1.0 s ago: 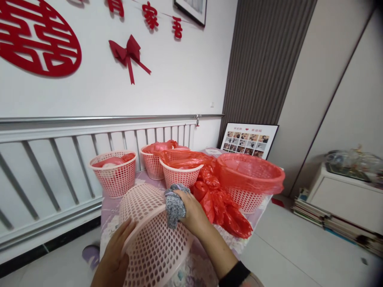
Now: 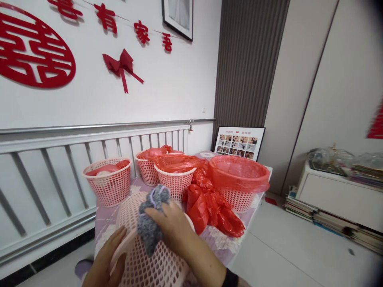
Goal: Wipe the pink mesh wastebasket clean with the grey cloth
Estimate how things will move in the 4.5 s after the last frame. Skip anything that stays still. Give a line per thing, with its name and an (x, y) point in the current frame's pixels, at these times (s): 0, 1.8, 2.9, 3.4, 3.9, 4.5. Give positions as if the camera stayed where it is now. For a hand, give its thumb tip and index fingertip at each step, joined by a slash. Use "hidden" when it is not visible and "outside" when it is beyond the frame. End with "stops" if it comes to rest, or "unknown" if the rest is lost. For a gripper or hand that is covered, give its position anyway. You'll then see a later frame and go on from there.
grey cloth: (151, 219) (147, 226) (189, 239) (192, 259) (166, 228) (171, 241)
right hand: (154, 222)/(145, 210) (151, 228)/(142, 217) (188, 246)/(189, 221) (188, 261)/(193, 235) (167, 234)/(161, 217) (171, 249)/(169, 224)

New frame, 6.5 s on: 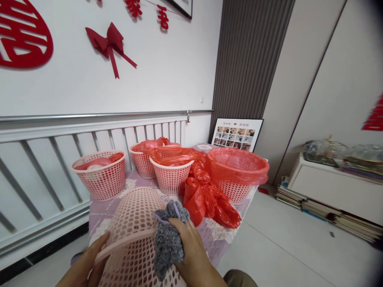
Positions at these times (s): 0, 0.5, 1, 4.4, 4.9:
pink mesh wastebasket: (138, 239) (136, 243) hidden (151, 229) (150, 241)
grey cloth: (169, 238) (188, 260) (165, 218) (135, 262) (163, 241)
left hand: (103, 257)/(107, 234) (92, 256)/(96, 237) unknown
right hand: (170, 242)/(167, 221) (184, 264)/(187, 233) (165, 224)/(158, 209) (135, 269)/(132, 253) (165, 254)/(158, 238)

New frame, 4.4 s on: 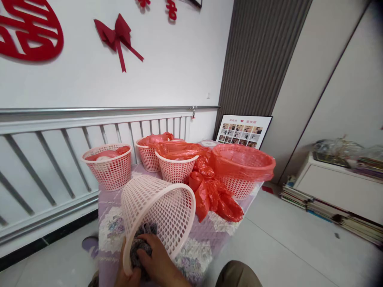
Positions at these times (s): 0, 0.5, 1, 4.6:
pink mesh wastebasket: (157, 218) (156, 228) (165, 219) (166, 228)
grey cloth: (142, 246) (167, 229) (158, 236) (164, 230)
left hand: (133, 261)/(128, 240) (128, 257)/(122, 238) (143, 257)/(139, 240) (134, 264)/(133, 236)
right hand: (142, 252)/(140, 237) (169, 242)/(163, 226) (151, 259)/(155, 232) (160, 249)/(154, 234)

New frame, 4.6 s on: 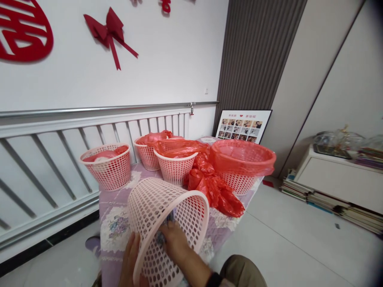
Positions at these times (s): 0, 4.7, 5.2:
pink mesh wastebasket: (166, 226) (156, 224) (155, 225)
left hand: (136, 264)/(133, 236) (132, 254)/(141, 224) (130, 254)/(142, 222)
right hand: (162, 246)/(155, 232) (156, 219)/(150, 212) (159, 243)/(151, 228)

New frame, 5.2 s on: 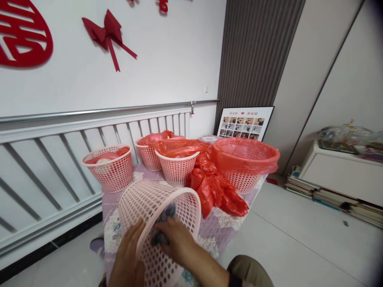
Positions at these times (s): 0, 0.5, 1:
grey cloth: (163, 224) (175, 215) (185, 207)

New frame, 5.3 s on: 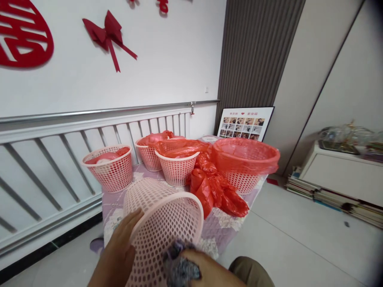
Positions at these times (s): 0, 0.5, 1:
pink mesh wastebasket: (162, 230) (170, 222) (170, 223)
grey cloth: (180, 265) (167, 244) (159, 230)
left hand: (127, 244)/(142, 214) (150, 218)/(167, 199) (148, 222)/(165, 199)

